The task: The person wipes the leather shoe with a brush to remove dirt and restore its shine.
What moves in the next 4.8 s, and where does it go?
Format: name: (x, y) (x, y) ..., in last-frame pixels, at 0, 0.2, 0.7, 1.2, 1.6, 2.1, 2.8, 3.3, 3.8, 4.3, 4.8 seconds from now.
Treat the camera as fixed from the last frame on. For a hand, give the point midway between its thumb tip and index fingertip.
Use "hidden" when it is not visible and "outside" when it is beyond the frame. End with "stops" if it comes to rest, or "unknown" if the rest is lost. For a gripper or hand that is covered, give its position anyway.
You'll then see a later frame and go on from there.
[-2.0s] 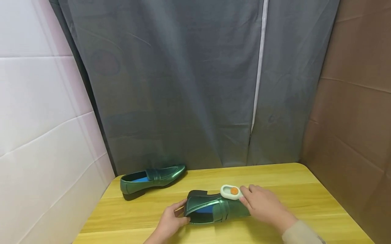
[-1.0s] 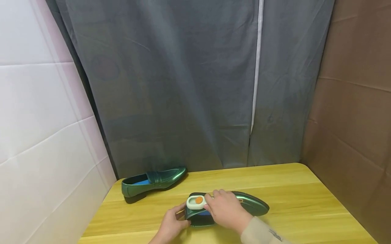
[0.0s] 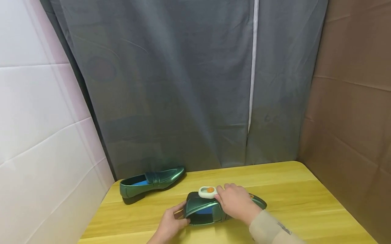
white shoe brush with orange button: (212, 192) (219, 189) (242, 188) (255, 191) (261, 194) (247, 192) (218, 193) (199, 199) (195, 197) (205, 191) (219, 188)
right hand: (209, 194) (216, 191) (237, 190) (250, 193) (256, 195) (241, 193) (215, 195) (196, 200) (192, 198) (202, 193) (216, 190)

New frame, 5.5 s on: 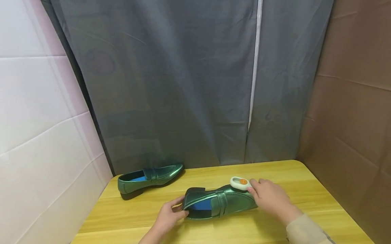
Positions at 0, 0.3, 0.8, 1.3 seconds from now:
white shoe brush with orange button: (244, 184) (254, 186) (266, 191) (263, 188)
right hand: (240, 186) (249, 190) (260, 195) (257, 191)

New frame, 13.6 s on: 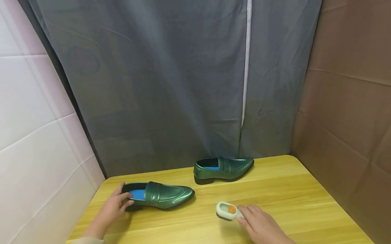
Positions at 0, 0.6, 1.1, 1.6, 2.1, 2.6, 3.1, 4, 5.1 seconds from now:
shiny green leather loafer: (156, 196) (167, 203) (179, 207) (196, 209) (216, 213) (219, 216) (222, 215) (222, 209) (219, 202)
white shoe brush with orange button: (232, 211) (231, 212) (228, 212) (226, 212) (225, 211) (225, 211) (217, 214) (201, 213) (217, 203)
left hand: (126, 200) (135, 205) (148, 207) (165, 209) (183, 215) (185, 217) (184, 217) (181, 203) (181, 191)
right hand: (228, 211) (226, 212) (224, 212) (222, 211) (221, 211) (220, 211) (213, 213) (197, 211) (213, 203)

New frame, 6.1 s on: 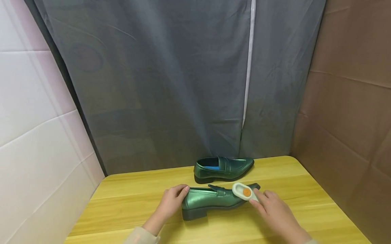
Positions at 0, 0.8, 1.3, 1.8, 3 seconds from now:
white shoe brush with orange button: (247, 193) (261, 186) (254, 192) (244, 200) (209, 211)
right hand: (242, 194) (256, 189) (250, 194) (239, 201) (206, 208)

